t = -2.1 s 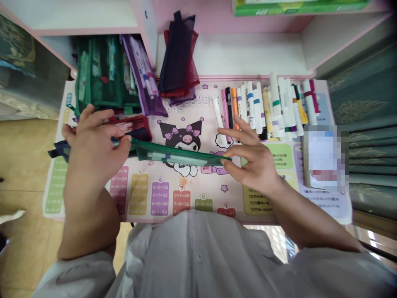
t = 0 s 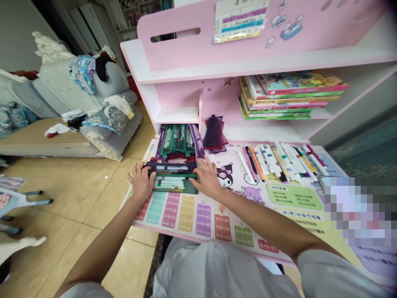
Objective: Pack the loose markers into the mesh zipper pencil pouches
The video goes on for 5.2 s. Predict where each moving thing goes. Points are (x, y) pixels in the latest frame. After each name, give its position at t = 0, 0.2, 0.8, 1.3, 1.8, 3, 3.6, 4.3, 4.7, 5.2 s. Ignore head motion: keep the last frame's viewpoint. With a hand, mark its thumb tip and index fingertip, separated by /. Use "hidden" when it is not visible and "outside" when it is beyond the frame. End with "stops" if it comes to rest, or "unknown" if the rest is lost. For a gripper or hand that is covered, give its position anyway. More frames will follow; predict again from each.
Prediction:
green mesh zipper pouch: (173, 184) (172, 184) (162, 183) stops
navy mesh zipper pouch: (213, 132) (213, 132) (213, 132) (213, 132) (216, 135) (235, 180) (234, 186) (225, 184) stops
left hand: (152, 172)/(151, 169) (153, 173)/(150, 168) (180, 166)/(174, 161) (216, 165)/(212, 159) (211, 161)/(208, 157) (211, 177)/(213, 181) (225, 181)/(223, 182) (263, 175)/(257, 180) (260, 177)/(257, 182) (258, 180)/(254, 185)
right hand: (190, 179)/(193, 175) (190, 180)/(193, 176) (210, 160)/(212, 160) (214, 138)/(219, 140) (222, 143)/(223, 148) (262, 173)/(261, 167) (261, 180)/(262, 180) (263, 185)/(263, 184) stops

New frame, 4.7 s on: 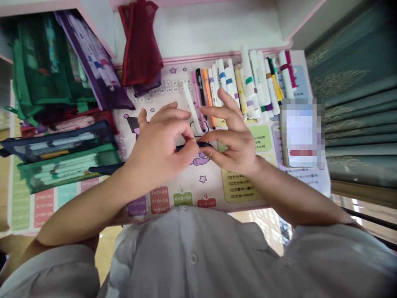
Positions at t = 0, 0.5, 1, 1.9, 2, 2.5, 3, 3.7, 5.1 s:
left hand: (193, 139)/(190, 147) (190, 145)/(185, 152) (190, 141)/(186, 153) (187, 144)/(182, 156) (186, 144)/(181, 157) (182, 142)/(176, 155) (178, 142)/(173, 154) (174, 144)/(168, 157) (161, 148)/(156, 158)

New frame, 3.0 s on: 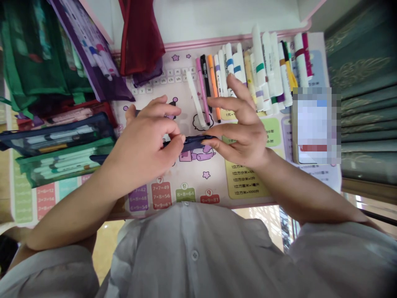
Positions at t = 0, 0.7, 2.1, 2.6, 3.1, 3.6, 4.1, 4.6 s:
left hand: (181, 135)/(175, 149) (177, 138)/(170, 152) (162, 141)/(157, 153) (155, 142)/(150, 154) (151, 142)/(146, 156) (144, 145)/(141, 155) (137, 143)/(134, 158) (131, 146)/(129, 159)

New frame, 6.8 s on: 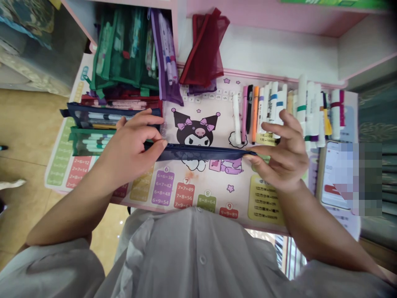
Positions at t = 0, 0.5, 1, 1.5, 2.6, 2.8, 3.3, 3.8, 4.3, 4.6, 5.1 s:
navy mesh zipper pouch: (200, 153) (199, 153) (199, 153) (197, 153) (195, 152) (194, 153) (192, 158) (176, 187) (192, 170) (205, 157) (205, 156)
left hand: (165, 141)/(159, 151) (162, 140)/(155, 151) (155, 139)/(149, 150) (150, 140)/(144, 150) (145, 138)/(139, 147) (144, 137)/(138, 146) (153, 136)/(151, 140) (186, 169)/(178, 172) (188, 151)/(184, 160) (202, 138)/(196, 148) (200, 140)/(195, 151)
right hand: (247, 156)/(249, 149) (247, 156)/(248, 150) (247, 156)/(248, 149) (246, 156)/(250, 148) (245, 155)/(249, 148) (243, 155)/(245, 150) (254, 152)/(251, 149) (231, 145)/(225, 141) (224, 124)/(228, 113) (230, 131)/(235, 134) (216, 130)/(225, 128)

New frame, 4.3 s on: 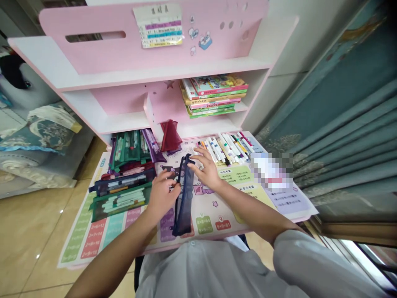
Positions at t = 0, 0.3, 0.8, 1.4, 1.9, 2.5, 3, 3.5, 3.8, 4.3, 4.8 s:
navy mesh zipper pouch: (184, 195) (189, 184) (190, 186) (190, 183) (192, 184) (192, 186) (189, 183) stops
slim white pen: (196, 160) (196, 160) (196, 160) (196, 160) (197, 171) hidden hidden hidden hidden hidden hidden
pink pen: (197, 156) (197, 156) (197, 156) (197, 156) (197, 156) (197, 156) hidden hidden hidden (190, 168) (189, 180)
left hand: (178, 184)/(178, 191) (183, 174)/(182, 181) (183, 176)/(183, 184) (182, 175)/(181, 184) (184, 176)/(184, 185) (181, 176)/(182, 184) (179, 175)/(180, 184) stops
right hand: (190, 164)/(191, 159) (194, 166)/(198, 167) (190, 169)/(195, 167) (198, 165)/(202, 165) (197, 172)/(200, 177) (183, 178)/(189, 179) (195, 154)/(198, 158) (201, 157)/(205, 154) (201, 157)/(204, 155) (191, 169)/(193, 172) (184, 176)/(188, 179)

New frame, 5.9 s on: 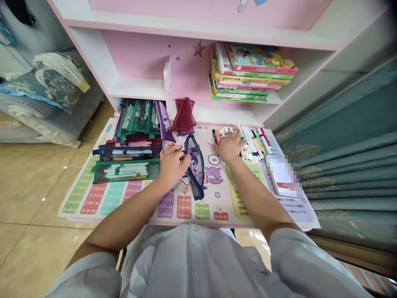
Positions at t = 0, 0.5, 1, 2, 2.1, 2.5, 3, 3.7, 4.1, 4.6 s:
black pen: (215, 137) (211, 140) (196, 160) hidden hidden hidden hidden hidden hidden hidden
orange pen: (219, 137) (219, 137) (219, 137) (219, 137) (219, 137) (219, 137) (214, 142) (197, 156) (196, 165) (193, 164)
right hand: (216, 144)/(220, 141) (211, 143)/(212, 145) (197, 159)/(201, 163) (212, 143)/(214, 142) (216, 144)/(219, 141) (218, 144)/(223, 141) (215, 143)/(215, 144) (198, 158)/(200, 162) (194, 162)/(195, 166) (191, 160)/(194, 162)

